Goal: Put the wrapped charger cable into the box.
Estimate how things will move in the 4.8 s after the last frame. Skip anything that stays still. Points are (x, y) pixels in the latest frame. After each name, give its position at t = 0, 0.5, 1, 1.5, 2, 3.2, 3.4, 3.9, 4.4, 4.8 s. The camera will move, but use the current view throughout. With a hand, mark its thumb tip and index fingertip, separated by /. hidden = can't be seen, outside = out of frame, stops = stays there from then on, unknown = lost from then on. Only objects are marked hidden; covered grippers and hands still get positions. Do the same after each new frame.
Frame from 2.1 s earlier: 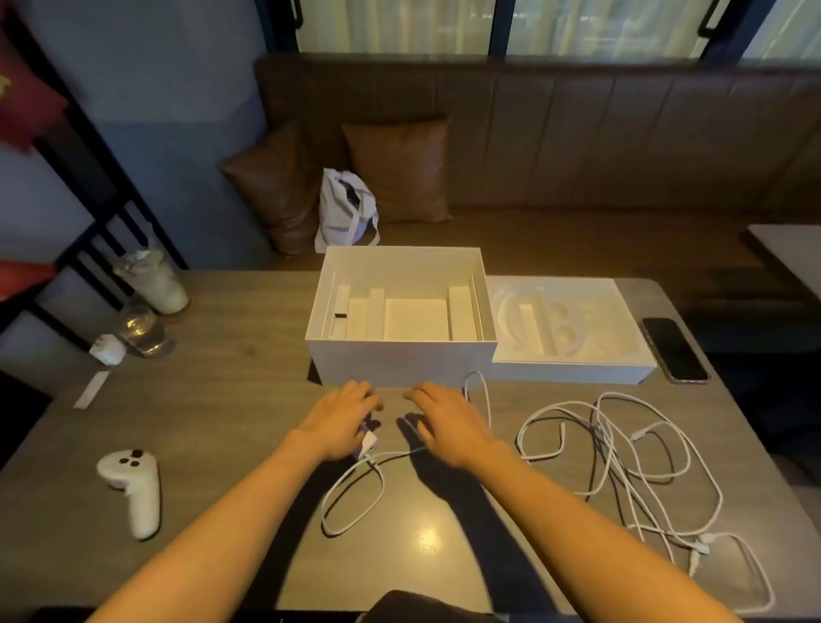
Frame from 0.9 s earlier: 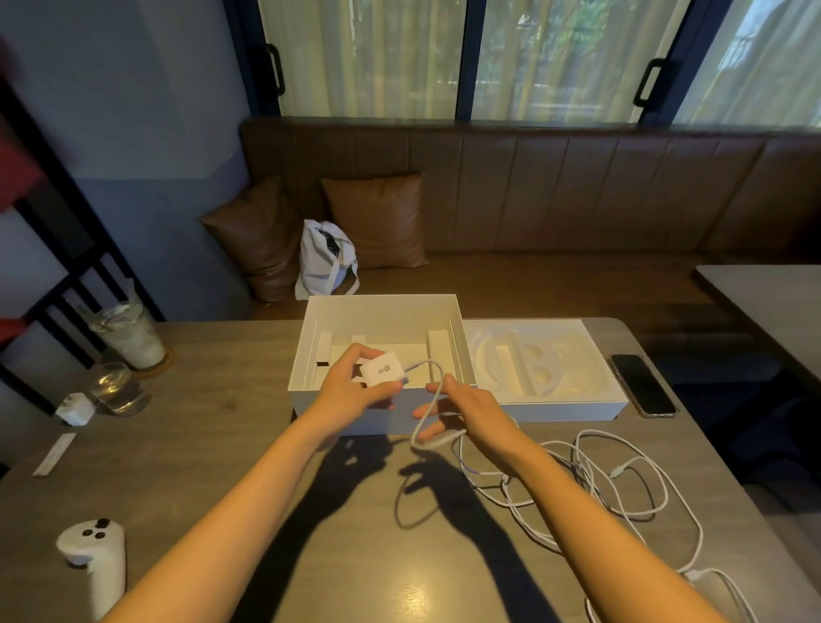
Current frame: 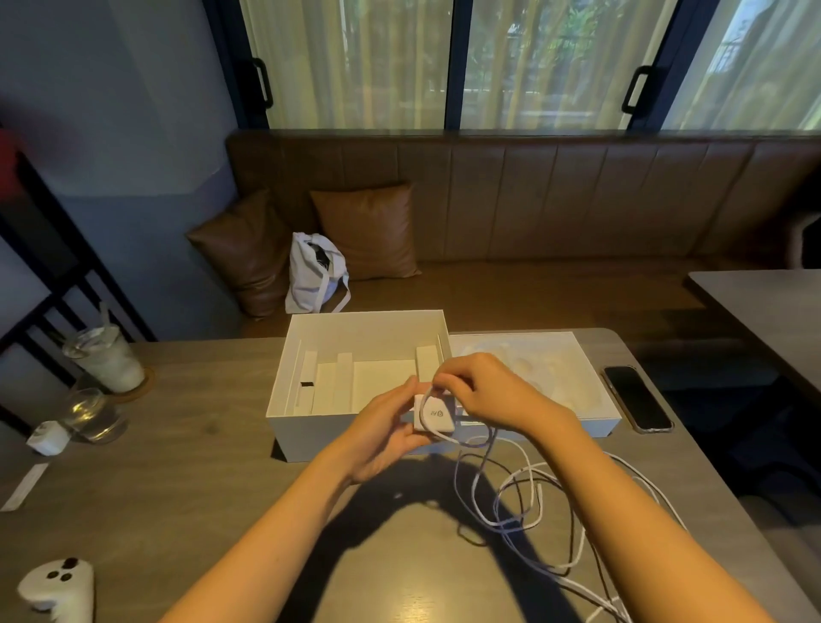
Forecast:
white charger with cable: (434, 412) (426, 362) (424, 368) (442, 399) (425, 339) (407, 354) (410, 370) (436, 414) (415, 356) (449, 407)
left hand: (432, 397)/(448, 391) (418, 366)/(430, 358) (427, 376)/(414, 348) (437, 397)/(449, 375) (419, 349)/(412, 334) (412, 368)/(401, 339) (409, 385)/(410, 354) (428, 423)/(442, 394) (405, 364)/(398, 350) (444, 425)/(446, 386)
right hand: (436, 376)/(428, 392) (454, 385)/(438, 392) (427, 402)/(425, 403) (456, 361)/(454, 360) (426, 414)/(412, 398) (436, 432)/(418, 383) (451, 431)/(433, 400) (439, 384)/(426, 386) (437, 409)/(418, 406) (467, 354)/(455, 372)

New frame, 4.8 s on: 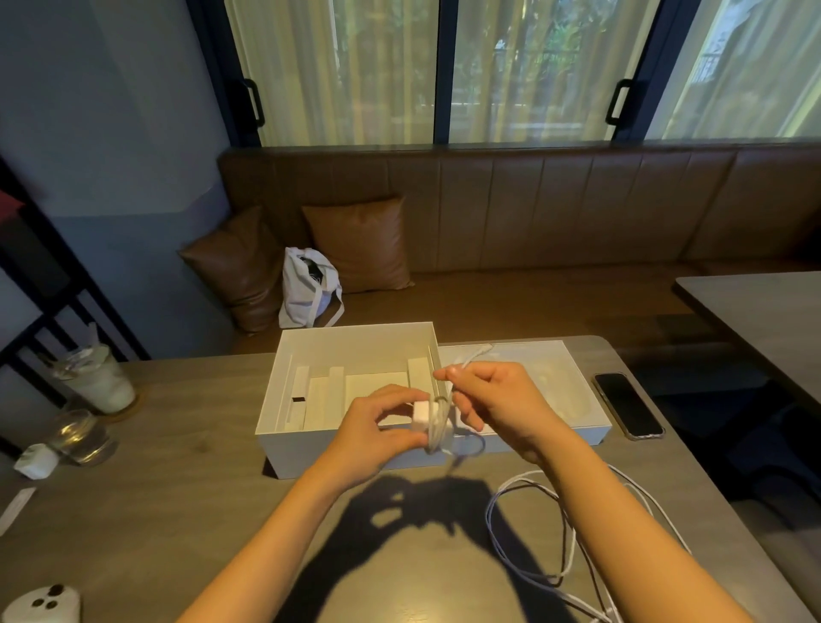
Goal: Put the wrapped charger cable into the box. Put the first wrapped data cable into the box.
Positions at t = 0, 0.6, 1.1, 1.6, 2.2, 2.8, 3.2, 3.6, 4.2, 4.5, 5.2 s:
white charger with cable: (434, 420) (431, 383) (415, 372) (420, 377) (433, 379) (414, 365) (389, 361) (373, 369) (383, 372) (397, 365) (398, 378)
left hand: (430, 438)/(432, 398) (422, 399)/(436, 377) (404, 377)/(420, 368) (404, 380)/(422, 367) (419, 383)/(424, 362) (406, 370)/(403, 353) (378, 364)/(375, 360) (370, 368)/(364, 370) (367, 371)/(365, 368) (387, 357)/(388, 346) (572, 523)/(577, 507)
right hand: (451, 367)/(439, 385) (459, 375)/(452, 358) (470, 381)/(452, 380) (469, 383)/(455, 406) (467, 382)/(458, 388) (431, 383)/(439, 348) (417, 360)/(414, 361) (401, 376)/(397, 375) (404, 389)/(405, 369) (407, 362)/(405, 346) (635, 536)/(661, 535)

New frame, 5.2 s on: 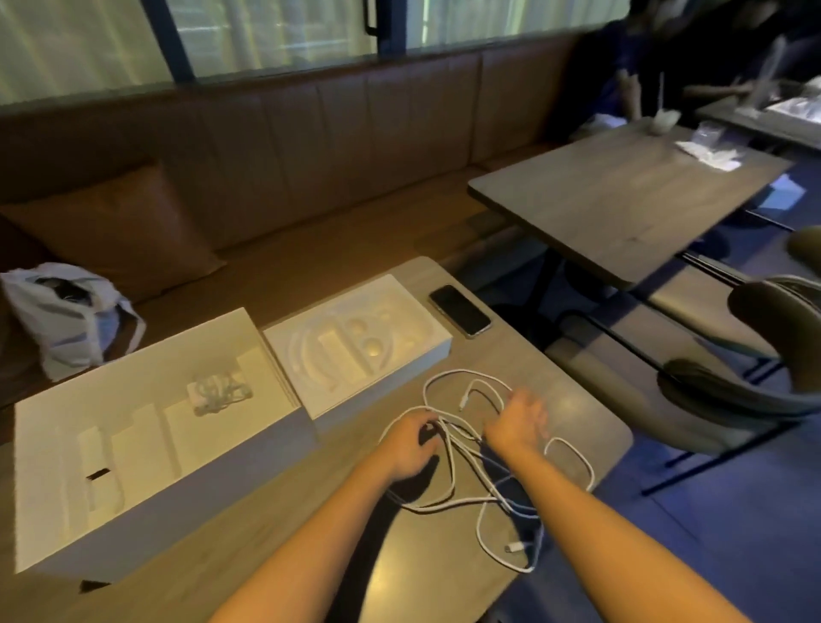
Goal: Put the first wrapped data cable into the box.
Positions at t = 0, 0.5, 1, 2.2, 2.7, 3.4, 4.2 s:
white data cable: (452, 443) (469, 419) (449, 355) (392, 345) (344, 318) (366, 314) (406, 343)
left hand: (443, 442)/(444, 424) (430, 400)/(429, 400) (428, 311)/(455, 317) (388, 333)/(422, 332) (350, 312)/(374, 323) (359, 300)/(375, 283) (400, 323)/(424, 328)
right hand: (492, 423)/(509, 409) (494, 339)/(480, 346) (472, 279)/(458, 289) (406, 299)/(389, 306) (386, 346)/(368, 340) (383, 384)/(373, 406) (418, 334)/(406, 352)

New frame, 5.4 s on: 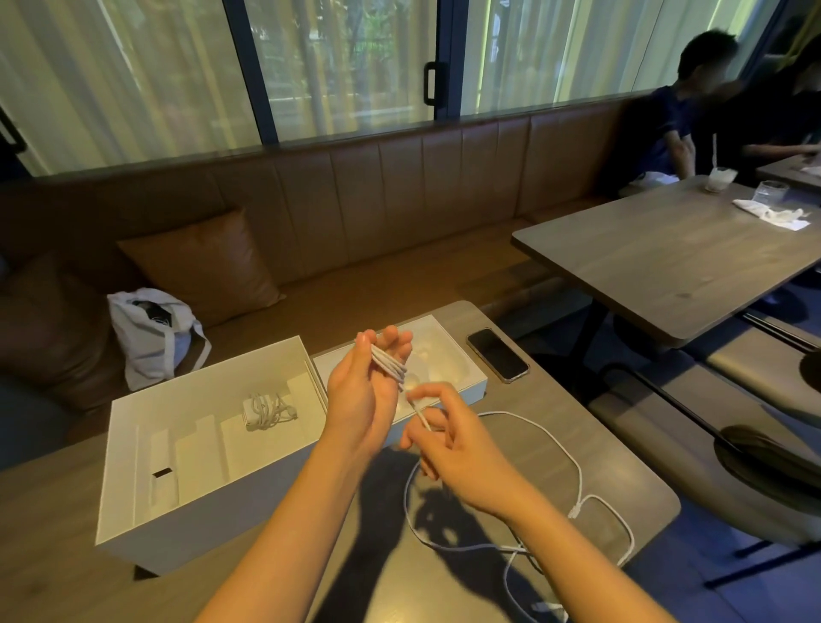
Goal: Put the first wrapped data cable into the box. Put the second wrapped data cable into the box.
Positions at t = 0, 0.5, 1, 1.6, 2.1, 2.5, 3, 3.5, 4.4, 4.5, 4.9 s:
white data cable: (390, 366) (422, 407) (415, 413) (412, 412) (407, 433) (371, 412) (261, 416) (272, 436) (268, 427) (284, 416) (275, 441)
left hand: (367, 334)/(386, 332) (437, 399)/(460, 418) (412, 382)/(440, 411) (422, 372)/(417, 388) (401, 376)/(412, 433) (359, 402)/(370, 406) (259, 423)/(253, 422) (271, 431)/(266, 437) (271, 448)/(261, 412) (293, 416)/(283, 383) (450, 419)/(461, 413)
right hand: (409, 424)/(395, 408) (419, 398)/(412, 397) (417, 391)/(408, 374) (422, 408)/(419, 380) (409, 419)/(404, 400) (376, 394)/(368, 384) (279, 407)/(274, 390) (291, 425)/(291, 413) (289, 407)/(275, 392) (296, 386)/(285, 375) (473, 437)/(474, 439)

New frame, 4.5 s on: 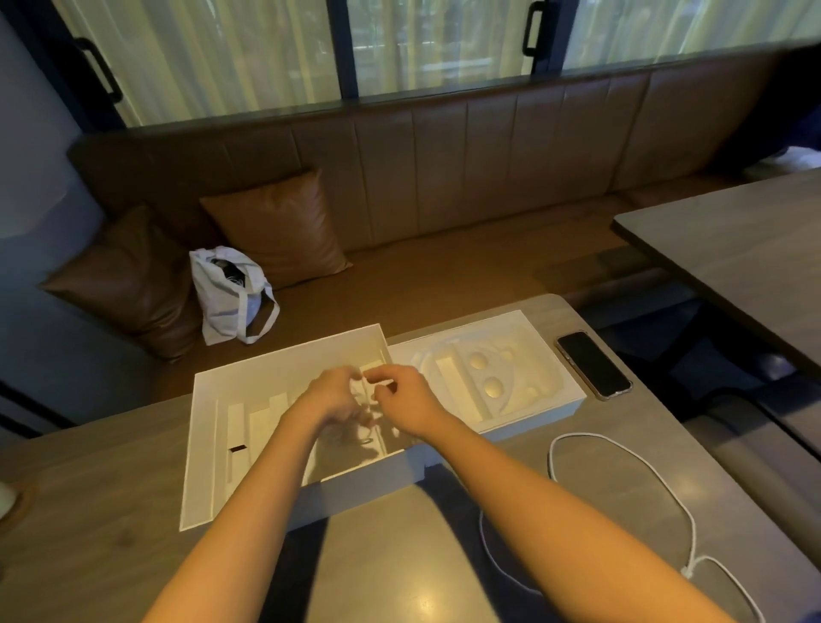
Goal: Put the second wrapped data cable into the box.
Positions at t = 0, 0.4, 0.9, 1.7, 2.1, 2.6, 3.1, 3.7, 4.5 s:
white data cable: (364, 417) (351, 444) stops
white data cable: (629, 462) (629, 462) (631, 550) (746, 475) (694, 424) (655, 429) (621, 434) (576, 411) (572, 374)
white data cable: (543, 595) (543, 595) (552, 579) (562, 573) outside stops
left hand: (372, 418)/(361, 376) (553, 452)/(566, 445) (600, 572)/(603, 563) (500, 553)/(492, 530) (641, 465)/(648, 447) (616, 469)/(623, 479) (660, 431)/(697, 434) (594, 401)/(599, 396) (599, 366)/(613, 363)
right hand: (379, 387)/(367, 372) (573, 470)/(576, 477) (632, 593)/(628, 585) (774, 459)/(752, 454) (704, 422)/(680, 424) (707, 427)/(686, 423) (671, 429)/(643, 453) (633, 452)/(614, 448) (615, 455)/(587, 438)

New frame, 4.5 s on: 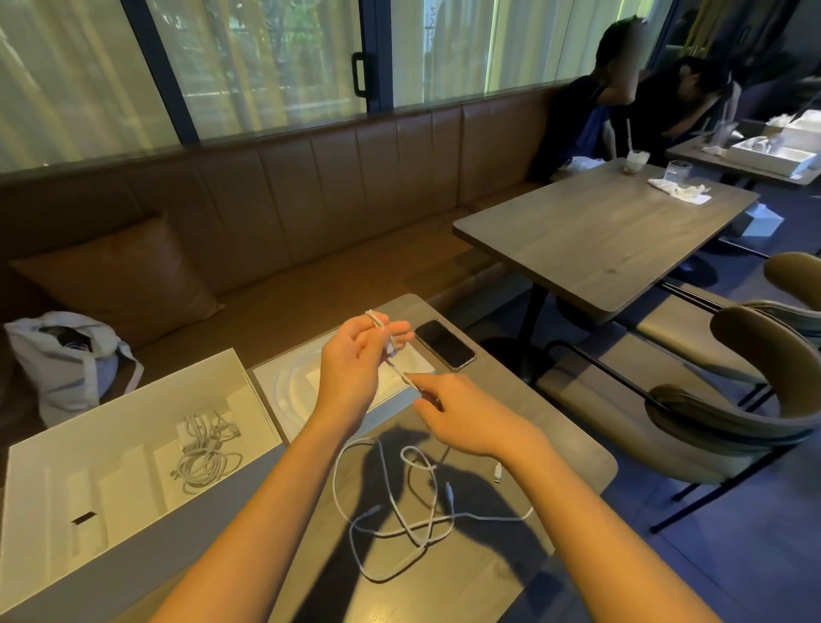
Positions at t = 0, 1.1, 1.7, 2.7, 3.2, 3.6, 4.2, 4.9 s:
white data cable: (386, 344) (416, 356) (406, 331) (425, 340) (449, 354) (453, 401) (424, 363) (435, 375)
left hand: (385, 328)/(397, 324) (423, 359)/(429, 376) (398, 310)/(421, 304) (408, 313)/(432, 304) (455, 358)/(463, 365) (455, 376)/(473, 417) (398, 330)/(420, 350) (425, 332)/(439, 360)
right hand: (413, 394)/(396, 389) (431, 376)/(419, 374) (433, 380)/(412, 375) (436, 358)/(433, 337) (452, 386)/(437, 386) (476, 352)/(464, 353) (453, 372)/(449, 370) (439, 386)/(437, 386)

